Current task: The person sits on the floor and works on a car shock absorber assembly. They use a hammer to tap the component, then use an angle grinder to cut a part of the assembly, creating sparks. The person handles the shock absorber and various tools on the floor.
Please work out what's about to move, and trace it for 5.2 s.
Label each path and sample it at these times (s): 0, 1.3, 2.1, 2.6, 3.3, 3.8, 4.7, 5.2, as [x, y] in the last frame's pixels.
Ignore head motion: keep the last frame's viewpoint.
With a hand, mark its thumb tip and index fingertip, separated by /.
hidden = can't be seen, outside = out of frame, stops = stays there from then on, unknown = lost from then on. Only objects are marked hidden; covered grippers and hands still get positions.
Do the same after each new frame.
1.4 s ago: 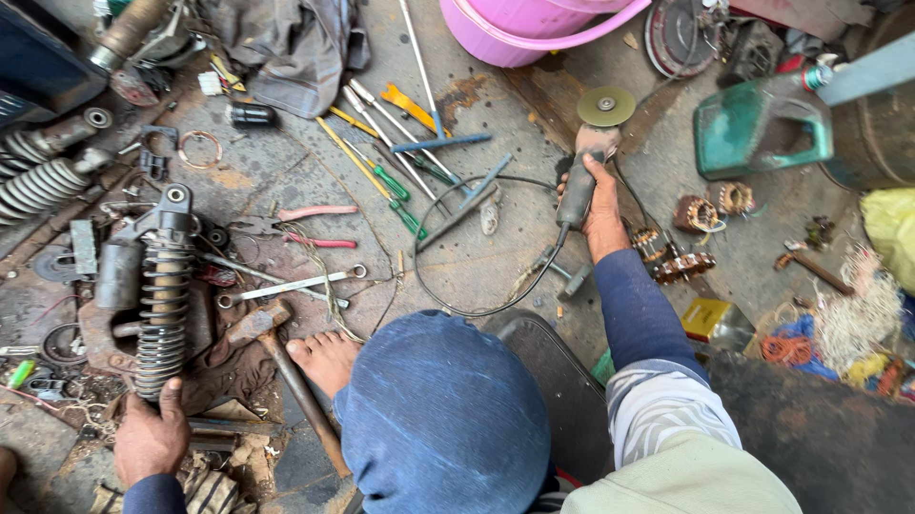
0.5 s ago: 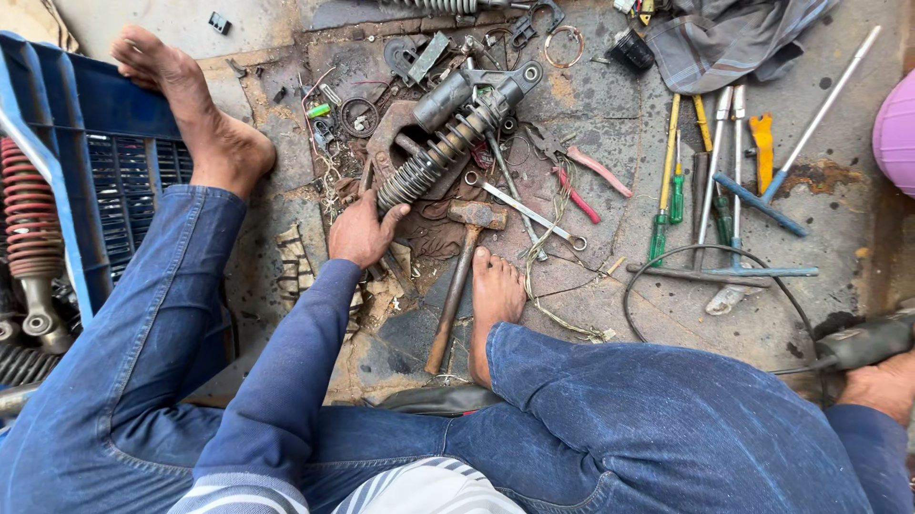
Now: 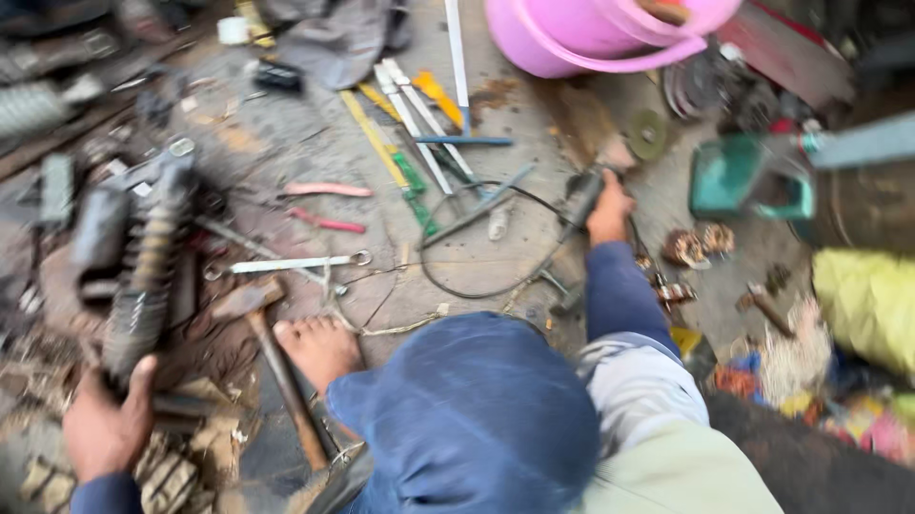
shock absorber with grey reservoir: [144, 271] [183, 275] [95, 505] [95, 505] [95, 505] [95, 505] [173, 269] [181, 268]
angle grinder: [600, 177] [588, 159] [574, 190] stops
left hand: [153, 359]/[110, 374] [191, 366]/[152, 370] outside outside outside outside [189, 403]/[115, 390] [166, 391]/[139, 394]
right hand: [611, 165]/[620, 180] [574, 146]/[604, 144] [78, 460]/[30, 459] unknown

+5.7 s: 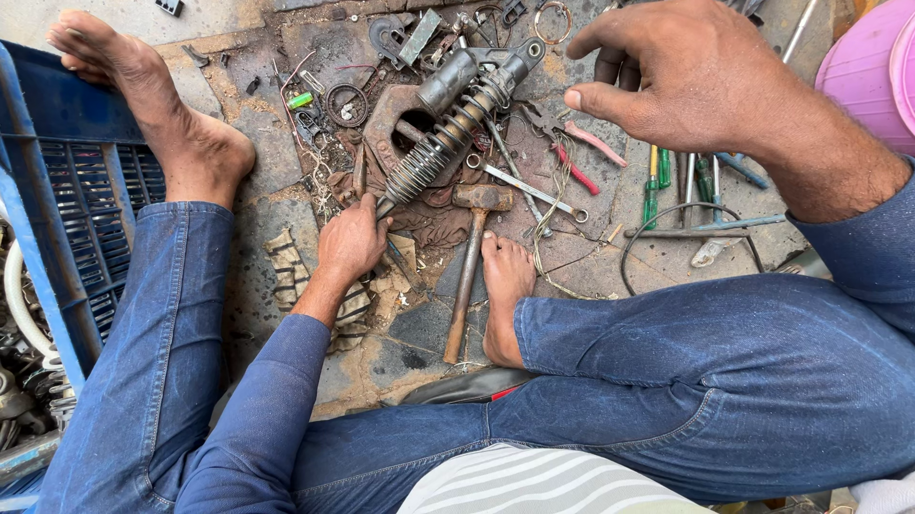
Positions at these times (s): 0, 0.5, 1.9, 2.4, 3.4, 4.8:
shock absorber with grey reservoir: [450, 134] [450, 130] [451, 144] [465, 184] [452, 163] [469, 138]
left hand: [390, 219]/[370, 211] [389, 220]/[370, 212] [365, 205]/[360, 201] [363, 215]/[361, 211] [400, 234]/[396, 229] [408, 220]/[398, 217]
right hand: [573, 100]/[581, 48] [574, 98]/[584, 49] [574, 104]/[588, 57] [577, 102]/[597, 59] [560, 96]/[602, 72] [538, 112]/[534, 70]

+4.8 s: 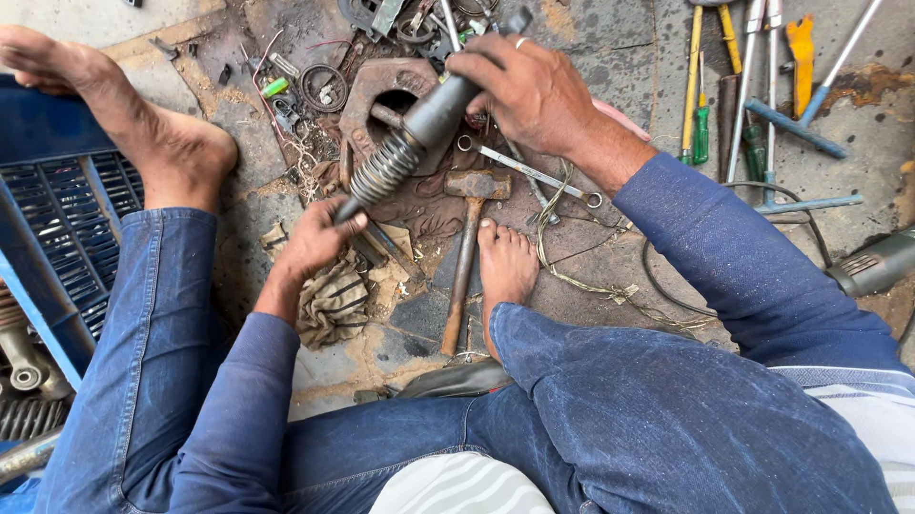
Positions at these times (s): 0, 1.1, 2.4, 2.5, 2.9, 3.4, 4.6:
left hand: [368, 222]/[362, 216] [358, 220]/[342, 217] [409, 238]/[396, 239] [411, 237]/[396, 242] [400, 227]/[386, 237] [397, 221]/[391, 224] [376, 225]/[354, 233]
right hand: [473, 113]/[457, 66] [494, 148]/[477, 114] [466, 145]/[477, 121] [466, 145]/[479, 121] [447, 128]/[468, 106] [444, 133]/[452, 108] [426, 246]/[388, 199]

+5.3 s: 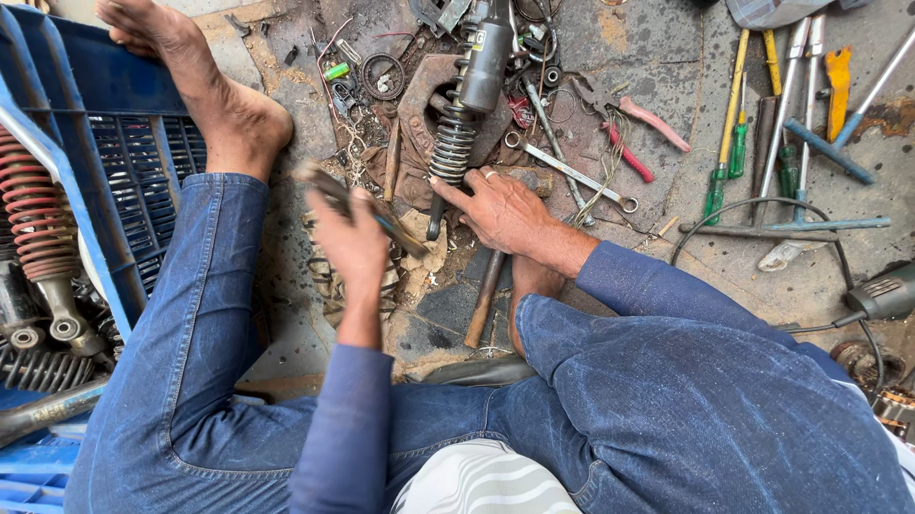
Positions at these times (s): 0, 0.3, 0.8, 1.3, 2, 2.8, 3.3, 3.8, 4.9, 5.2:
shock absorber with grey reservoir: [463, 111] [470, 105] [479, 102] [477, 100] [518, 108] [508, 115] [507, 115] [418, 124] [413, 155] [437, 105]
steel chisel with flared head: [369, 211] [345, 123] [455, 107] [450, 101] [360, 118] [331, 97] stops
left hand: [355, 191]/[339, 183] [350, 121]/[314, 102] [458, 116]/[442, 98] [466, 112]/[457, 93] [376, 116]/[357, 99] [462, 200]/[443, 191] [469, 206]/[450, 195] [509, 211]/[507, 216] [370, 197]/[332, 135] [381, 168]/[322, 114]
right hand: [465, 221]/[434, 181] [444, 229]/[431, 171] [444, 221]/[434, 164] [446, 223]/[436, 170] [464, 219]/[460, 186] [491, 205]/[491, 184] [512, 181]/[516, 162] [502, 202]/[504, 187] [529, 123]/[525, 118] [577, 22]/[566, 13]

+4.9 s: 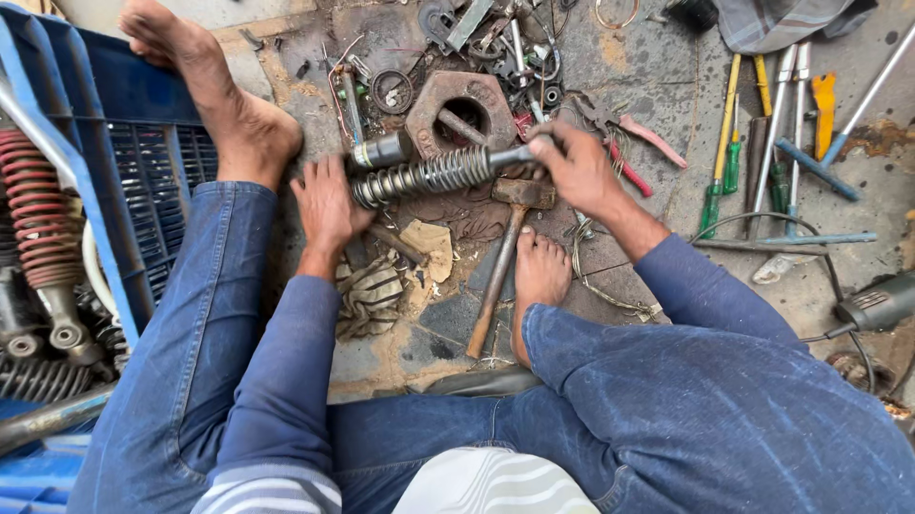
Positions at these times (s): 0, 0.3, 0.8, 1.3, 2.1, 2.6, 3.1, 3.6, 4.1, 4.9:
shock absorber with grey reservoir: [422, 174] [448, 127] [483, 151] [478, 114] [475, 120] [470, 122] [468, 124] [467, 117] [468, 121] [461, 120]
rusty hammer: [505, 257] [505, 257] [505, 257] [505, 257] [505, 257] [505, 257] [505, 257] [505, 257] [502, 255] [584, 237]
left hand: [375, 215]/[341, 155] [390, 187]/[336, 133] [429, 203]/[379, 159] [414, 190]/[381, 163] [412, 194]/[374, 155] [409, 195]/[373, 156] [404, 198]/[372, 162] [403, 198]/[371, 160] [416, 196]/[371, 154] [429, 193]/[372, 159]
right hand: [536, 145]/[531, 141] [582, 54]/[570, 46] [583, 95]/[609, 55] [576, 85]/[610, 12] [565, 167]/[578, 127] [565, 188]/[576, 154] [564, 197]/[573, 163] [548, 221]/[551, 208] [471, 288]/[487, 274] [571, 235]/[566, 233]

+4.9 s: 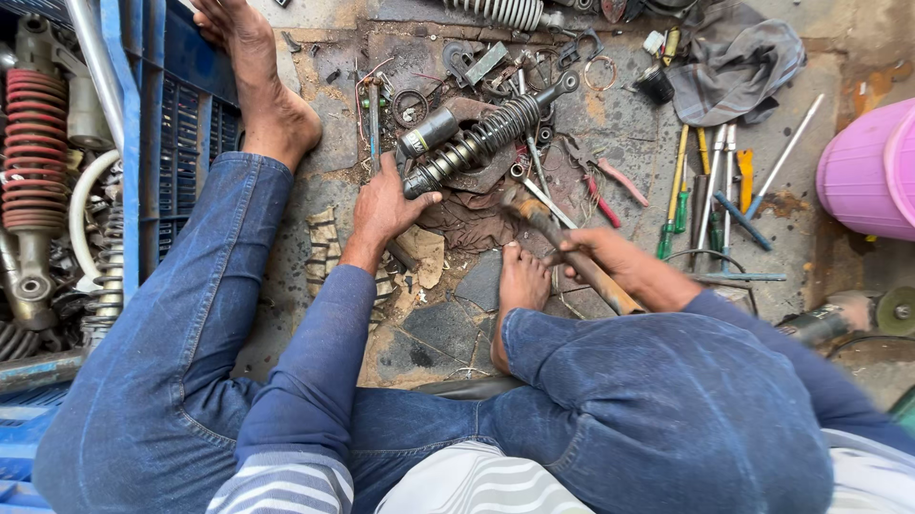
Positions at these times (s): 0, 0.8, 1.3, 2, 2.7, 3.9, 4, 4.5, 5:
shock absorber with grey reservoir: [478, 140] [473, 139] [481, 142] [484, 143] [491, 134] [507, 139] [508, 139] [507, 133] [533, 120]
rusty hammer: [572, 251] [531, 151] [621, 151] [535, 157] [527, 198] [496, 264] [497, 262] [500, 259] [526, 287]
left hand: [440, 198]/[390, 162] [445, 192]/[392, 167] [450, 191]/[397, 167] [452, 188]/[398, 164] [457, 188]/[404, 169] [472, 190]/[415, 146] [470, 191]/[416, 154] [463, 193]/[419, 164] [474, 195]/[420, 151]
right hand: [561, 248]/[554, 249] [548, 189]/[555, 179] [593, 189]/[582, 164] [548, 181]/[558, 192] [536, 231]/[534, 232] [506, 290]/[524, 272] [506, 290]/[525, 271] [511, 287]/[533, 264] [612, 215]/[631, 175]

